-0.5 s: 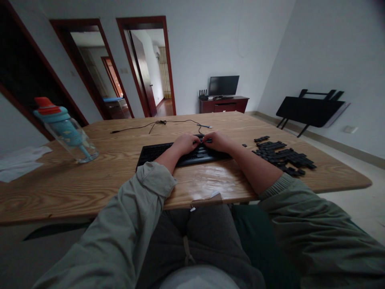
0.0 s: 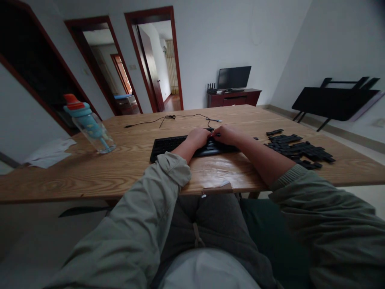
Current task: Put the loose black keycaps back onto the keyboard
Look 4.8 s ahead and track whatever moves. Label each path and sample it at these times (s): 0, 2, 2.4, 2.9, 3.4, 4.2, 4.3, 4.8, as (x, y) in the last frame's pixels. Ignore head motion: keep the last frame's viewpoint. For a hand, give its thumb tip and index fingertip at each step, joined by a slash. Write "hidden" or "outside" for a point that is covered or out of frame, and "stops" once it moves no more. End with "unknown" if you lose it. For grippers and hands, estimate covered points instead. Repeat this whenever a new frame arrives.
black keycap: hidden hidden (238, 130) (205, 123) (205, 123) (206, 127) (206, 127) (204, 129)
left hand: (207, 137)/(208, 139) (198, 132)/(203, 130) (215, 138)/(216, 127) (203, 127)/(203, 121) (204, 127)/(204, 119) (206, 130)/(210, 124) (206, 130)/(209, 124) (203, 131)/(205, 127)
right hand: (213, 138)/(209, 138) (297, 154)/(294, 153) (239, 131)/(239, 132) (209, 123)/(207, 122) (207, 126)/(209, 125) (208, 126)/(208, 126) (212, 124)/(210, 125) (231, 124)/(231, 128)

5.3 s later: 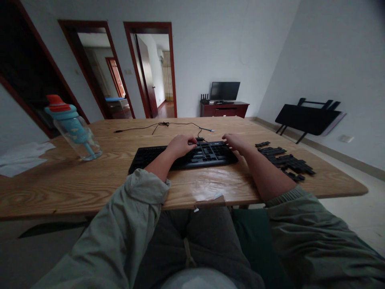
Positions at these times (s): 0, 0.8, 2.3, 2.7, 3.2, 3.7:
left hand: (195, 145)/(196, 143) (196, 150)/(197, 150) (196, 150)/(199, 151) stops
right hand: (223, 138)/(221, 141) (203, 150)/(199, 150) (204, 151)/(200, 151) stops

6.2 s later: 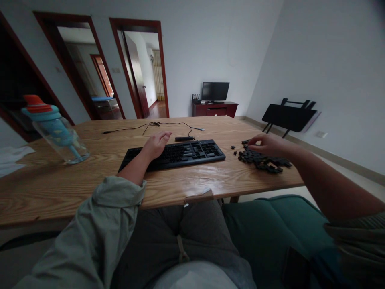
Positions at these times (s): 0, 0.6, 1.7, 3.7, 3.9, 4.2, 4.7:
left hand: (169, 134)/(173, 135) (169, 134)/(171, 134) (126, 142)/(127, 142) (119, 147)/(119, 146) stops

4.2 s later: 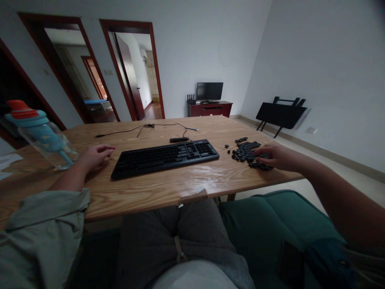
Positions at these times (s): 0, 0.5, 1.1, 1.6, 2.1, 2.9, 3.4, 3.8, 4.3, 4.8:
black keycap: hidden hidden (249, 157) (209, 150) (183, 169) (180, 169) stops
left hand: (115, 152)/(114, 150) (113, 151)/(112, 149) (113, 151)/(113, 150) (147, 151)/(149, 145) (169, 171)/(169, 162) (124, 143)/(123, 146) (125, 146)/(127, 145) (125, 145)/(127, 145) (127, 146)/(127, 146) (129, 145)/(127, 146)

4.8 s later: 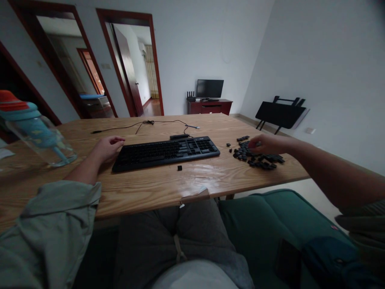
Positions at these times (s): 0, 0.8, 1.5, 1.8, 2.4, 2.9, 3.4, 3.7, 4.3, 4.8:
black keycap: hidden (230, 148) (186, 167) (186, 167) (189, 166) (190, 167) (187, 167) (188, 167) (191, 166) (192, 165)
right hand: (250, 150)/(249, 150) (231, 151)/(227, 148) (190, 167)/(186, 166) (186, 169)/(184, 168) (190, 167)/(184, 164) (192, 169)/(186, 169) (187, 169)/(187, 169) (191, 169)/(187, 167) (193, 166)/(188, 166) (193, 166)/(191, 165)

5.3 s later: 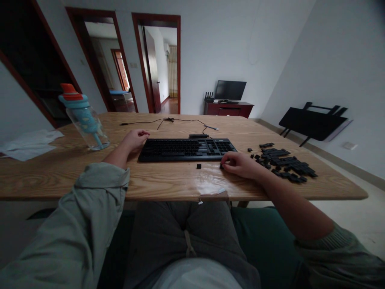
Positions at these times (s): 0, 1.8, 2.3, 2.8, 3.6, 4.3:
black keycap: hidden hidden hidden (270, 155) (205, 165) (203, 166)
right hand: (224, 166)/(222, 166) (271, 160)/(267, 161) unknown

